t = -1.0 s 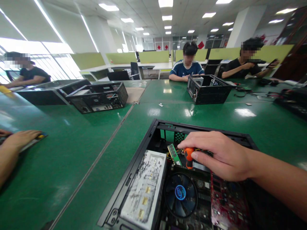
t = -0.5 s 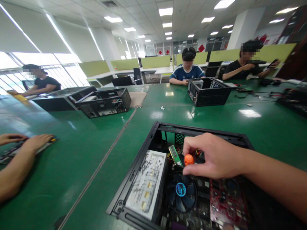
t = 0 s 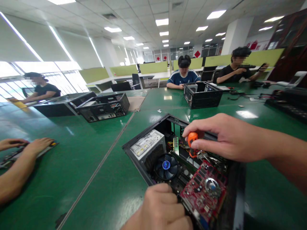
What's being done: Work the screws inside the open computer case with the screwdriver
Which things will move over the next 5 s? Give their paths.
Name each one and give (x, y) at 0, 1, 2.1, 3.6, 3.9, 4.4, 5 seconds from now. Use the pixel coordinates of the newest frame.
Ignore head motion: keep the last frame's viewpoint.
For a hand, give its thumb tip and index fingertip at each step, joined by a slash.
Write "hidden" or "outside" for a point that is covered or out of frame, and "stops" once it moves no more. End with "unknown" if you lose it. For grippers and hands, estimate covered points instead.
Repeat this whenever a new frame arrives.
orange-handled screwdriver: (193, 144) (179, 158) (172, 168) (194, 165) (182, 144) (186, 139) (186, 142)
open black computer case with fan and red card: (186, 174) (199, 181) (196, 177) stops
left hand: outside (163, 148)/(159, 126) (161, 145)/(161, 159) stops
right hand: (192, 148)/(185, 144) (178, 160)/(168, 153) (177, 170)/(161, 168) (190, 178)/(196, 166) (188, 142)/(177, 139) (190, 137)/(180, 134) (186, 140)/(181, 139)

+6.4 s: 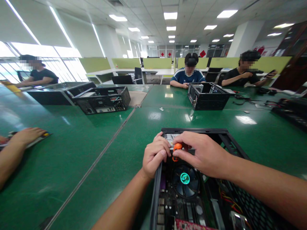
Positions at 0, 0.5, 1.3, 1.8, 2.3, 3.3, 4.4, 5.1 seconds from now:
orange-handled screwdriver: (177, 151) (180, 169) (179, 174) (181, 176) (217, 173) (215, 167) (205, 148) (205, 148)
right hand: (176, 154)/(174, 151) (184, 166)/(172, 163) (184, 175)/(172, 171) (187, 174)/(171, 175) (228, 172)/(211, 165) (221, 163)/(209, 153) (212, 147)/(203, 140) (213, 147)/(202, 140)

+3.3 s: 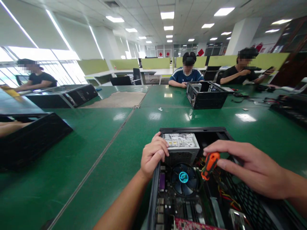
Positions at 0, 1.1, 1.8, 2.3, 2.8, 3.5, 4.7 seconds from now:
orange-handled screwdriver: (210, 165) (201, 146) (201, 147) (201, 147) (191, 149) (174, 153) (177, 173)
right hand: (216, 161)/(204, 152) (208, 146)/(199, 139) (208, 146)/(198, 139) (204, 147)/(198, 141) (200, 149)/(187, 143) (180, 153)/(166, 149) (185, 171)/(172, 165)

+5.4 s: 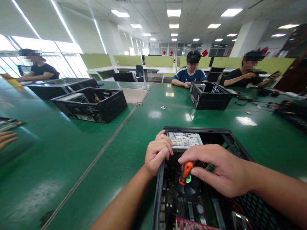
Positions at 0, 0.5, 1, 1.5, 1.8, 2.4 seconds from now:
orange-handled screwdriver: (186, 172) (191, 168) (216, 167) (215, 168) (218, 175) (216, 147)
right hand: (194, 173)/(180, 166) (201, 168)/(187, 162) (226, 165)/(213, 159) (224, 167)/(211, 159) (223, 180)/(214, 172) (224, 148)/(215, 138)

